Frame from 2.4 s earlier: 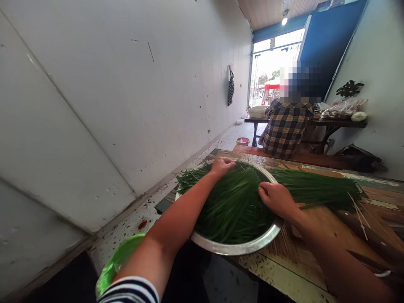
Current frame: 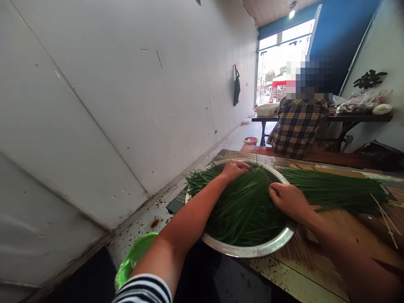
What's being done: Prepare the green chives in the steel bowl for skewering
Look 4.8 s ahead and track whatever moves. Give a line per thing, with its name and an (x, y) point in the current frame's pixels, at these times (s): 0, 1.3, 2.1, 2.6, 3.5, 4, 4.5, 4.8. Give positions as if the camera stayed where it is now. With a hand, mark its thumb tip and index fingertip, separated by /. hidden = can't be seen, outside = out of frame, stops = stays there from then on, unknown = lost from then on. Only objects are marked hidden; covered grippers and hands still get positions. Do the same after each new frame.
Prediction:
left hand: (249, 172)/(252, 170) (245, 167)/(247, 167) (245, 167)/(245, 166) (245, 168)/(246, 166) (240, 175)/(238, 175) (243, 176)/(243, 175) (242, 168)/(243, 167) (245, 168)/(246, 167)

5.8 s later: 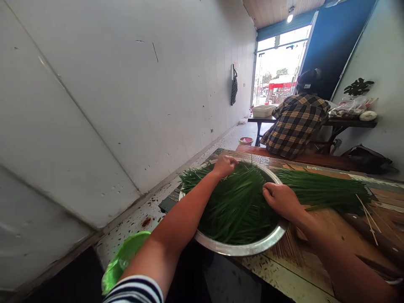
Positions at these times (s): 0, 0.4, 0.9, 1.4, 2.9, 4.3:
left hand: (237, 166)/(239, 166) (238, 174)/(234, 175) (239, 171)/(236, 170) (237, 169)/(236, 168) (241, 167)/(241, 169) (242, 166)/(243, 167)

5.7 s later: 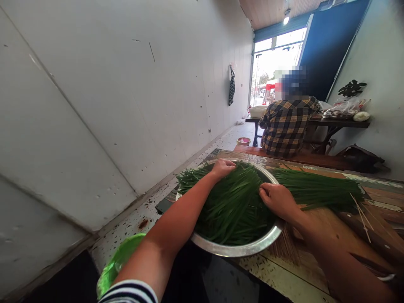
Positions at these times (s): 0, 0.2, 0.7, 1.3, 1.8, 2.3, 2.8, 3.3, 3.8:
bunch of green chives on a bamboo skewer: (241, 192) (240, 191) (242, 191) (243, 192) (243, 191) (243, 190) (248, 167) (253, 158) (254, 144)
left hand: (235, 168)/(236, 166) (236, 168)/(236, 167) (238, 168)/(240, 167) (236, 175)/(237, 175) (236, 173)/(235, 171) (236, 165)/(236, 167) (241, 168)/(242, 171) (213, 165)/(218, 157) (248, 172)/(253, 172)
right hand: (261, 189)/(261, 195) (260, 189)/(261, 196) (261, 189)/(263, 198) (261, 188)/(260, 194) (261, 188)/(261, 195) (260, 187)/(259, 192) (274, 158)/(270, 154) (275, 137)/(274, 141) (292, 131)/(286, 130)

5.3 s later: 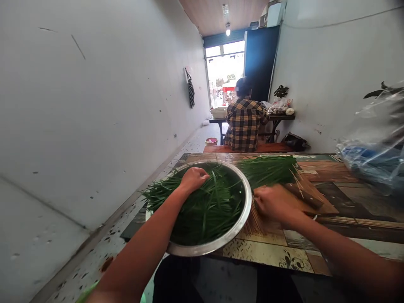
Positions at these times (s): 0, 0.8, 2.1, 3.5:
thin bamboo skewer: hidden hidden (279, 207) (221, 175)
left hand: (210, 175)/(208, 177) (185, 185)/(184, 182) (212, 187)/(212, 186) (201, 165)/(202, 169)
right hand: (255, 200)/(257, 203) (249, 202)/(251, 205) (285, 210)/(282, 210) (223, 179)/(217, 176)

